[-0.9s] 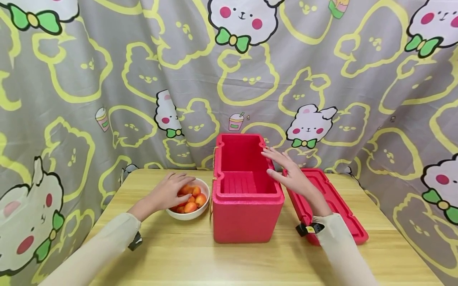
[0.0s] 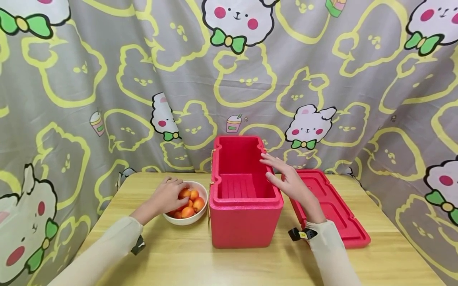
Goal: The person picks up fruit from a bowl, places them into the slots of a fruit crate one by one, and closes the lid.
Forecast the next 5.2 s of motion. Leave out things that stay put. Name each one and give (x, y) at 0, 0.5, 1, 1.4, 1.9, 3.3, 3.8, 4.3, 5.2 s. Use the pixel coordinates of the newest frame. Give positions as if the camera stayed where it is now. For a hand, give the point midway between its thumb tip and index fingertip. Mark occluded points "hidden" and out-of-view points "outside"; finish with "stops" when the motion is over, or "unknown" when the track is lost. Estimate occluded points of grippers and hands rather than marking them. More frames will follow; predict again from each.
small orange apricot: (185, 193) (186, 192) (187, 185) (184, 172) (187, 155) (229, 155) (229, 161) hidden hidden
left hand: (188, 195) (190, 192) (190, 186) (187, 173) (190, 156) (233, 158) (232, 162) (232, 163) (219, 157)

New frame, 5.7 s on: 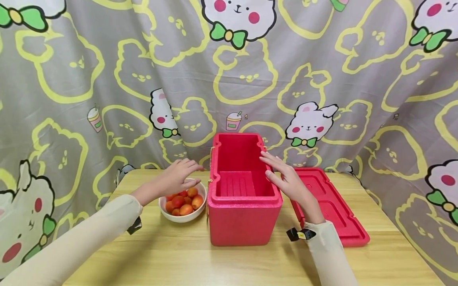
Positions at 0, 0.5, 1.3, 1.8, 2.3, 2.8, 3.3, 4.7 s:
orange apricot with red blush: (192, 191) (192, 191) (193, 195) (194, 190) (192, 180) (193, 163) (196, 145) (227, 157)
left hand: (201, 177) (200, 197) (200, 197) (197, 191) (195, 181) (195, 164) (199, 146) (230, 158)

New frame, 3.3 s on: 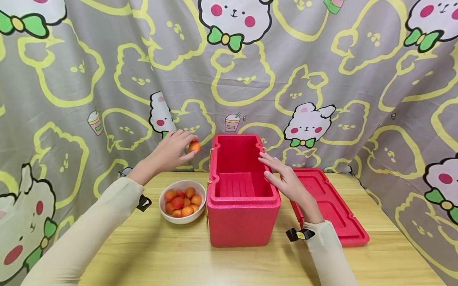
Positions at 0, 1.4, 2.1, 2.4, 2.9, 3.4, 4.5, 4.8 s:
orange apricot with red blush: (194, 146) (225, 158) hidden hidden hidden hidden hidden hidden
left hand: (197, 147) (228, 159) (228, 159) (223, 157) (206, 159) (189, 179) (180, 202) (180, 202)

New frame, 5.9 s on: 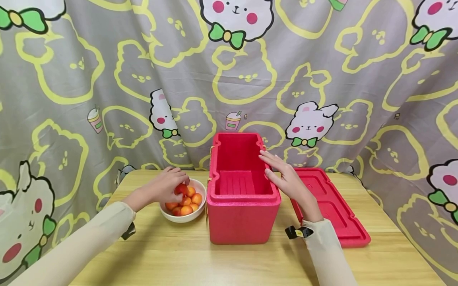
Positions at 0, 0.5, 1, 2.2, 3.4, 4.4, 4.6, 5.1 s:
mostly red apricot: (181, 190) (183, 177) (184, 160) (220, 151) hidden hidden hidden hidden
left hand: (183, 191) (185, 180) (185, 163) (221, 152) (227, 161) (218, 158) (208, 161) (188, 182)

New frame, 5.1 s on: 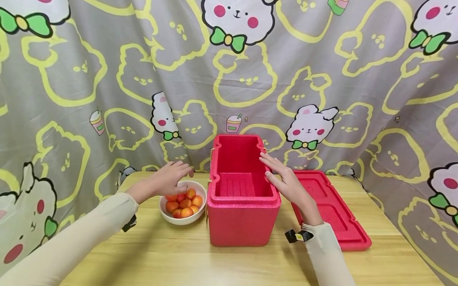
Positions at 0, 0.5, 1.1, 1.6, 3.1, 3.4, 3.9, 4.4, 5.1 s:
orange-red apricot: (171, 196) (171, 196) (172, 194) (172, 194) (192, 152) (199, 147) (215, 149) (222, 156) hidden
left hand: (189, 183) (178, 196) (172, 198) (173, 197) (193, 153) (201, 148) (217, 150) (225, 158) (227, 162)

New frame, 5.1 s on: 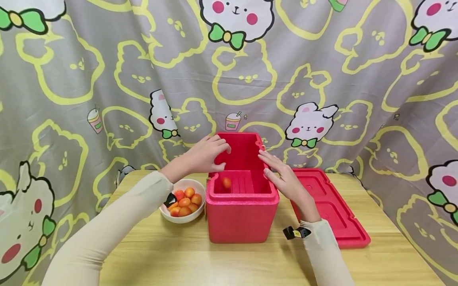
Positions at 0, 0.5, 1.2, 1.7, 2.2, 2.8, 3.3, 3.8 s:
left hand: (226, 160) (226, 160) (203, 159) (192, 179) (192, 192) (191, 195) stops

